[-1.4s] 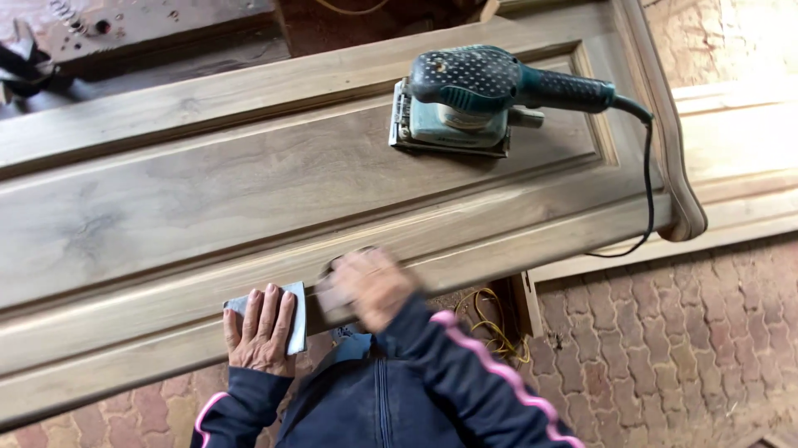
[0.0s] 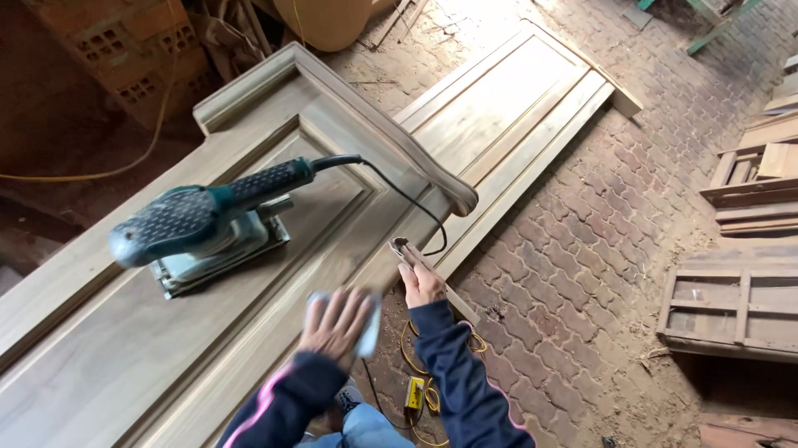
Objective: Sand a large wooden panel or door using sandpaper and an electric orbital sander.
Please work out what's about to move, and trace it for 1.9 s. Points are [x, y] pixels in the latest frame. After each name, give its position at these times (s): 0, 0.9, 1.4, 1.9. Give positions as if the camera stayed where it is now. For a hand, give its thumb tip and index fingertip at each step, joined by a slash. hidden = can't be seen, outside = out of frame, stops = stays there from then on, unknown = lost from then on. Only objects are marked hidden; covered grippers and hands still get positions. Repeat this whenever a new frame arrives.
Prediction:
light blue sandpaper piece: [350, 322] hidden hidden outside
folded brown sandpaper: [404, 251] [280, 317] [229, 414] [274, 366]
right hand: [405, 265]/[408, 252] [264, 335]/[272, 322] [228, 435]/[230, 427] [270, 385]/[267, 385]

